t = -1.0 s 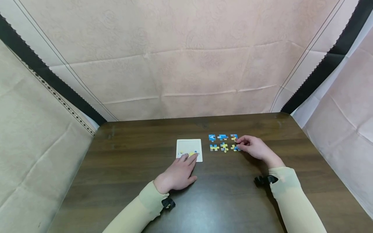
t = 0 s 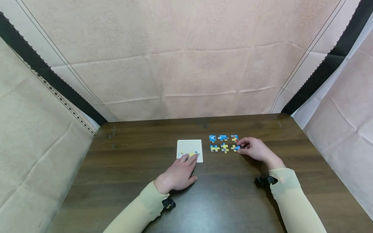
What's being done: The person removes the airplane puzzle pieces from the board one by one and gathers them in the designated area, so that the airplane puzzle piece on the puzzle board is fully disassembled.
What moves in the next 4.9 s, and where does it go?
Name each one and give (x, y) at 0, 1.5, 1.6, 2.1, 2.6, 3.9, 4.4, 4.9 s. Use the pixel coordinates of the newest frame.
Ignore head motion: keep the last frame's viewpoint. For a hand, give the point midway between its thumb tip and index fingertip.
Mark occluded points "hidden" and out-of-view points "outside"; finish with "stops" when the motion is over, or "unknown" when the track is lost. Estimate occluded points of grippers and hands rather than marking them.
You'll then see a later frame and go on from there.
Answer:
left hand: (196, 168) (196, 168) (196, 169) (195, 168) (193, 170) (192, 176) stops
right hand: (236, 148) (235, 146) (232, 146) (199, 149) (196, 152) (182, 151) stops

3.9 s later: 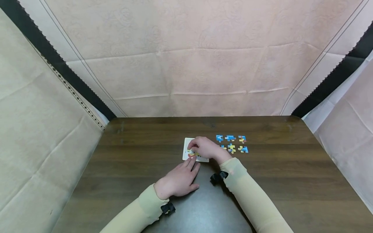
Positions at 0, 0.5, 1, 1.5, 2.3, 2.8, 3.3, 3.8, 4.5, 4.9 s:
white corner puzzle piece with red patch: (189, 153) (189, 153) (188, 153) (190, 151) (214, 149) (221, 158) stops
right hand: (189, 150) (187, 149) (187, 150) (189, 147) (213, 147) (220, 154) (221, 155) (221, 157) stops

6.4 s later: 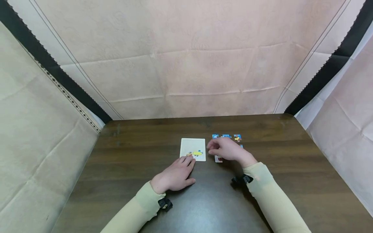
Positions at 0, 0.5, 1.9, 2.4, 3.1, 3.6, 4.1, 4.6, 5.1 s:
yellow and white edge puzzle piece: (194, 154) (194, 154) (192, 154) (191, 153) (191, 150) (193, 147) (214, 150) (229, 158) (229, 159)
right hand: (207, 151) (192, 149) (191, 152) (190, 152) (190, 148) (192, 145) (212, 147) (228, 154) (228, 159)

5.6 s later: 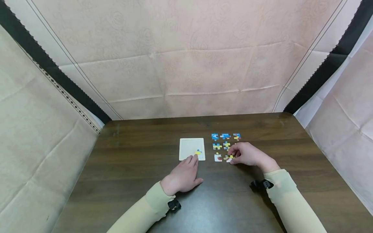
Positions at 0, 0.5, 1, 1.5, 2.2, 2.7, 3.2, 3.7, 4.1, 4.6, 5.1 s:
white corner puzzle piece with yellow and blue patch: (199, 153) (199, 153) (199, 153) (199, 153) (199, 153) (199, 153) (199, 153) (198, 153) (200, 151) (218, 149) (245, 158)
right hand: (228, 160) (228, 159) (228, 159) (225, 156) (197, 152) (198, 153) (197, 153) (197, 152) (199, 151) (216, 148) (242, 154)

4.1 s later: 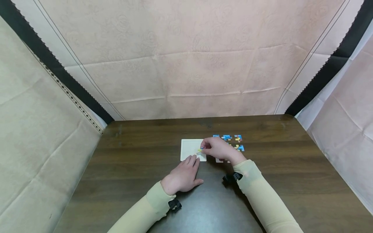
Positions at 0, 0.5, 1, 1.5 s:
white corner puzzle piece with yellow and blue patch: (201, 151) (220, 150) (246, 158) hidden
right hand: (201, 151) (218, 149) (243, 155) unknown

